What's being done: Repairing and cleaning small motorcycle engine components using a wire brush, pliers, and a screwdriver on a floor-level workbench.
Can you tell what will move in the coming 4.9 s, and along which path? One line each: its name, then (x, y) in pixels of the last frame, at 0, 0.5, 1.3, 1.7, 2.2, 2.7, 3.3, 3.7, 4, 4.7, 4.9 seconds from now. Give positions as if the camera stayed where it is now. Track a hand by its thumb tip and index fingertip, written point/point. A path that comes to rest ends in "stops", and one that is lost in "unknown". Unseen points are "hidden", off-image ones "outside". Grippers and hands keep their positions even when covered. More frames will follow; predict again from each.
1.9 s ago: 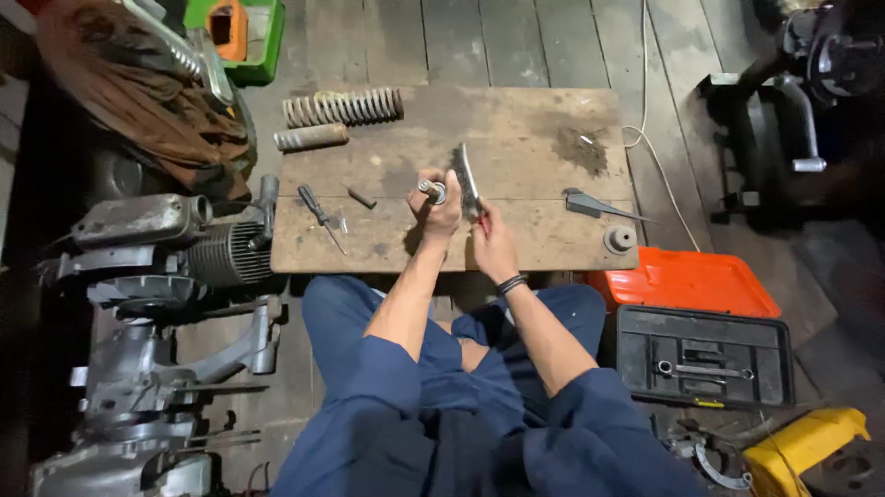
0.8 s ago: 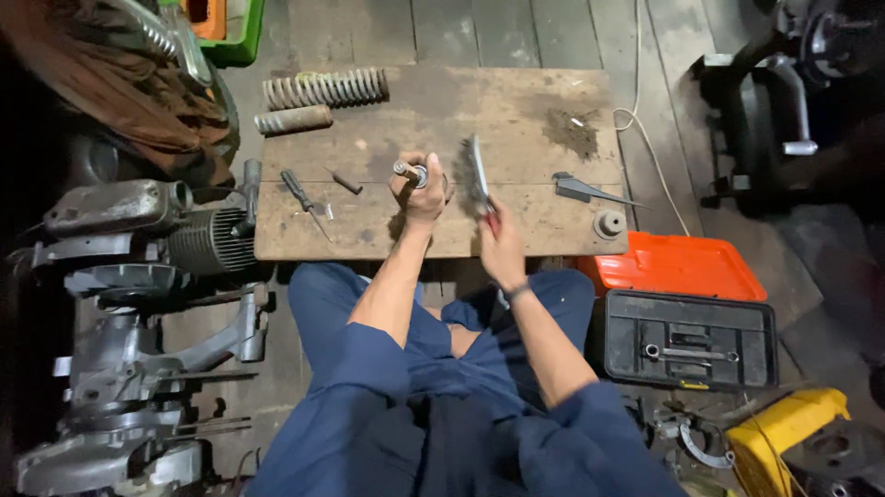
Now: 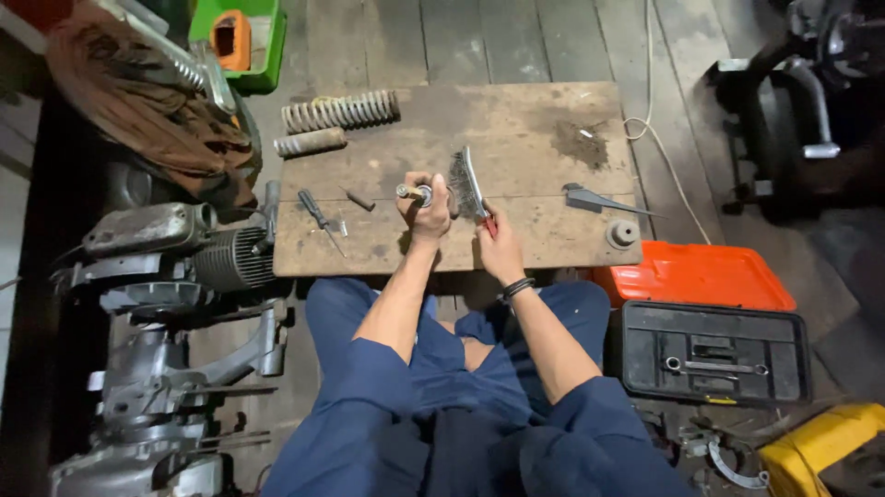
rusty shock absorber with forked bracket: (423, 196) (411, 203) (439, 173) (435, 159) (427, 158) (427, 161) (422, 162) (422, 166) (422, 166) (420, 223) (419, 230)
red-handled wire brush: (476, 196) (499, 214) (500, 203) (474, 199) (471, 196) (476, 207) (487, 239) (478, 222) (518, 218) (535, 223) (538, 229)
left hand: (448, 177)/(444, 187) (432, 187)/(401, 184) (454, 149)/(450, 162) (449, 137)/(444, 152) (440, 140)/(433, 153) (447, 138)/(438, 152) (428, 137)/(425, 153) (430, 136)/(423, 152) (431, 142)/(441, 171) (423, 204)/(430, 215) (425, 211)/(433, 219)
right hand: (480, 227)/(484, 200) (497, 248)/(505, 219) (502, 239)/(505, 213) (481, 231)/(482, 210) (478, 233)/(480, 212) (480, 243)/(482, 221) (495, 278)/(495, 253) (483, 258)/(486, 234) (526, 259)/(528, 236) (537, 252)/(542, 221) (539, 258)/(547, 227)

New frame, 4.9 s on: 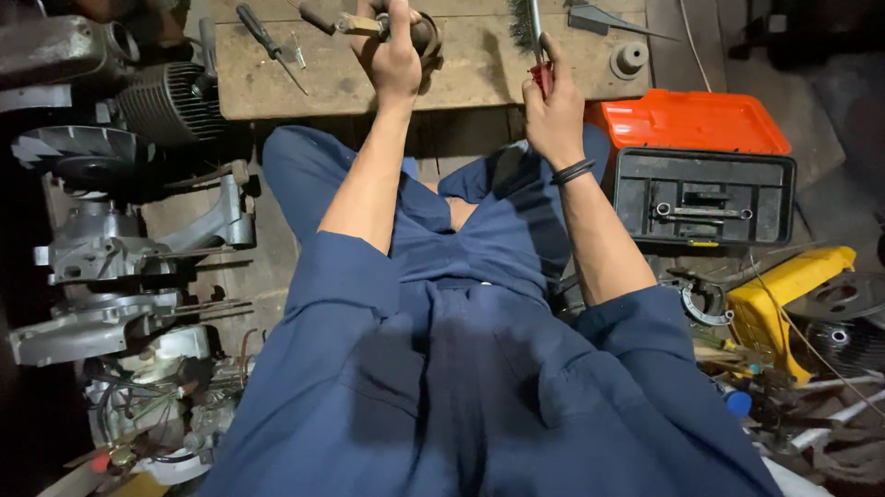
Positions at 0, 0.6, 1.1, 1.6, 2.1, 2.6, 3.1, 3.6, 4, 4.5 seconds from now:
rusty shock absorber with forked bracket: (389, 30) (388, 15) outside outside outside outside outside outside outside outside
red-handled wire brush: (534, 40) (512, 15) outside outside (462, 5) (464, 19) (463, 19) (463, 10) outside outside
left hand: outside/(405, 17) outside/(402, 1) outside outside outside outside outside outside outside outside
right hand: (533, 82)/(544, 36) (514, 58)/(523, 17) (496, 15)/outside (470, 14)/outside (474, 45)/(473, 12) (474, 62)/(473, 26) (474, 62)/(472, 25) (476, 57)/(474, 19) (450, 8)/outside outside

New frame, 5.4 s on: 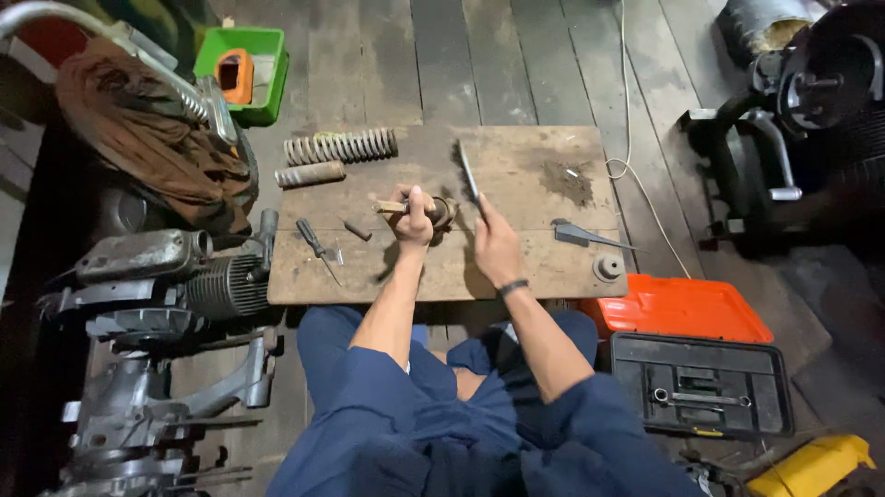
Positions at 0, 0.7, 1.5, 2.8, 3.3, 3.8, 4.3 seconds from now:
rusty shock absorber with forked bracket: (418, 210) (409, 207) (416, 212) (398, 207) (387, 238) (411, 251) (433, 254)
red-handled wire brush: (472, 185) (476, 248) (468, 213) (516, 245) stops
left hand: (414, 184)/(423, 203) (406, 183)/(415, 201) (414, 187)/(422, 205) (380, 182)/(395, 202) (326, 218)/(342, 231) (360, 232)/(373, 239) (392, 231)/(404, 241)
right hand: (479, 219)/(479, 194) (484, 278)/(485, 255) (473, 244)/(473, 221) (516, 278)/(522, 252) (510, 248)/(523, 236) (476, 270)/(483, 263) (471, 279)/(480, 275)

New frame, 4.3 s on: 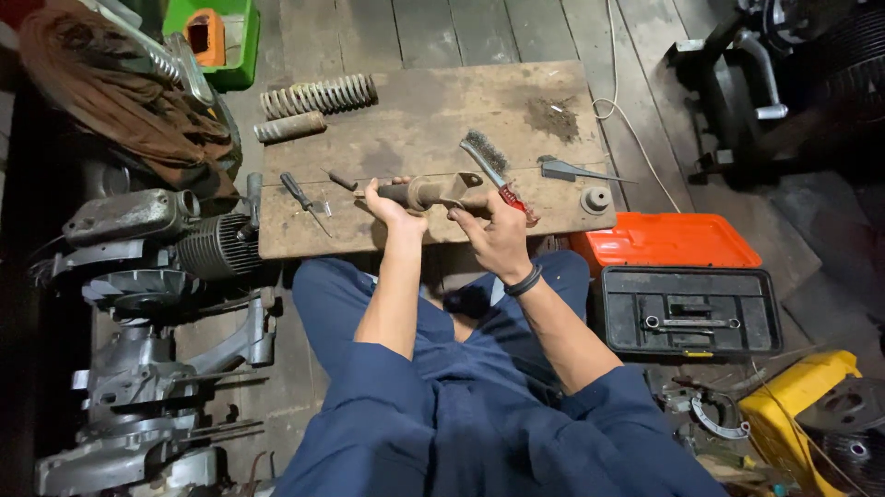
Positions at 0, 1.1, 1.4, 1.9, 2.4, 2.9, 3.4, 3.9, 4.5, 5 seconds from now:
rusty shock absorber with forked bracket: (418, 193) (424, 161) (416, 146) (398, 148) (395, 147) (374, 154) (368, 167) (375, 168) (391, 173) (389, 159)
left hand: (377, 179)/(389, 187) (403, 166)/(414, 182) (399, 152)/(379, 138) (406, 154)/(395, 133) (413, 152)/(395, 132) (398, 158)/(378, 143) (387, 173)/(383, 151) (405, 174)/(385, 149) (416, 162)/(395, 149) (417, 153)/(393, 144)
right hand: (455, 209)/(464, 204) (441, 159)/(443, 150) (422, 136)/(426, 126) (391, 153)/(391, 141) (402, 158)/(402, 137) (427, 160)/(424, 152) (390, 175)/(389, 142) (394, 176)/(393, 147) (410, 180)/(413, 163) (406, 185)/(400, 143)

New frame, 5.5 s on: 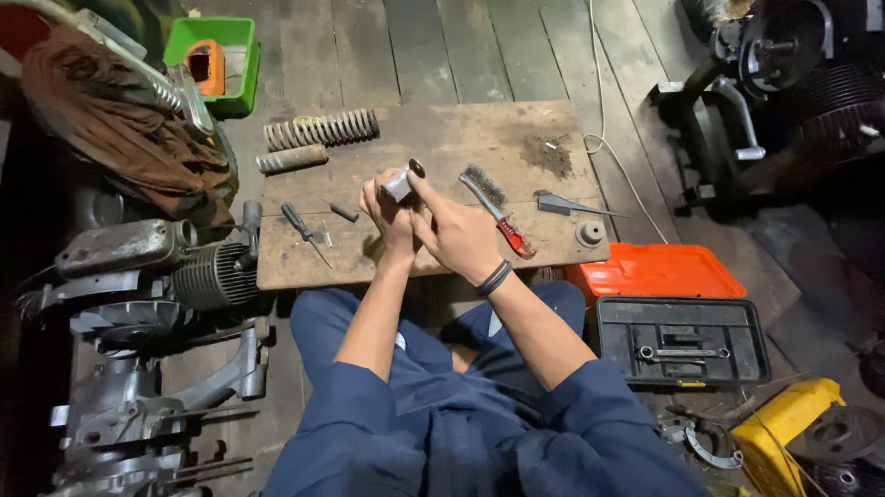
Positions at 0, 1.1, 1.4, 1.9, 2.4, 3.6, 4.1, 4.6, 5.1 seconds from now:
rusty shock absorber with forked bracket: (401, 186) (412, 183) (335, 163) (165, 232) (279, 197) (393, 183) (417, 180) (436, 184) (438, 183)
small thin metal blade: (328, 239) (328, 239) (325, 240) (320, 242) (387, 221) (477, 199) (467, 168) (444, 163) (461, 163)
left hand: (422, 181)/(401, 176) (434, 183)/(408, 172) (363, 162)/(333, 152) (189, 217)/(164, 212) (301, 189)/(283, 183) (418, 182)/(397, 166) (439, 180)/(421, 177) (454, 187)/(431, 182) (458, 188)/(434, 182)
right hand: (417, 219)/(410, 177) (540, 205)/(545, 201) (429, 201)/(432, 198) (338, 251)/(328, 246) (399, 227)/(400, 220) (475, 200)/(476, 193) (484, 174)/(486, 168) (452, 164)/(457, 163) (467, 162)/(480, 161)

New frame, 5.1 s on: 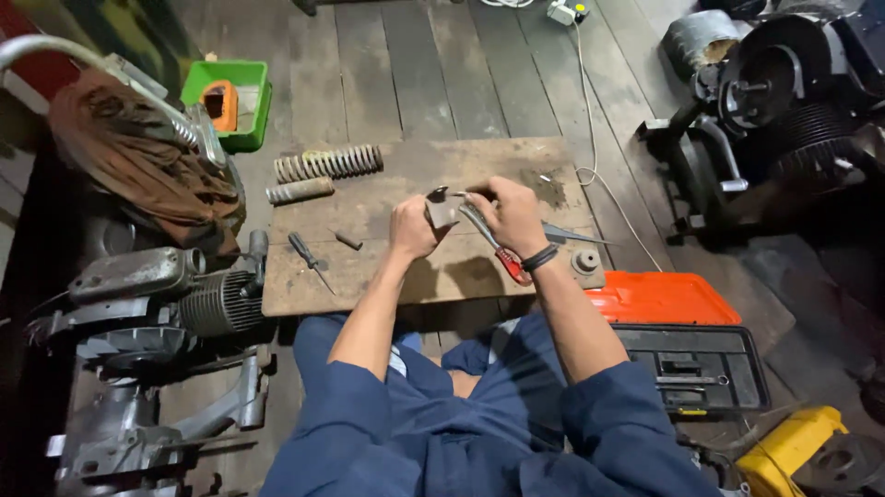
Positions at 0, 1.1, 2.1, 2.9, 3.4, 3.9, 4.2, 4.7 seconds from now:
rusty shock absorber with forked bracket: (437, 214) (427, 204) (402, 175) (408, 181) (404, 178) (406, 183) (400, 183) (427, 183)
small thin metal blade: (459, 195) (463, 180) (425, 164) (415, 165) (441, 141) (415, 167) (448, 158) (442, 166)
left hand: (456, 219)/(433, 213) (445, 214)/(428, 210) (425, 180)/(408, 185) (429, 184)/(412, 188) (424, 182)/(405, 192) (425, 184)/(409, 191) (421, 189)/(405, 197) (442, 195)/(429, 193)
right hand: (464, 194)/(477, 193) (472, 182)/(476, 179) (435, 164)/(437, 162) (424, 166)/(432, 164) (454, 147)/(464, 148) (427, 167)/(431, 162) (451, 158)/(458, 158) (448, 165)/(454, 164)

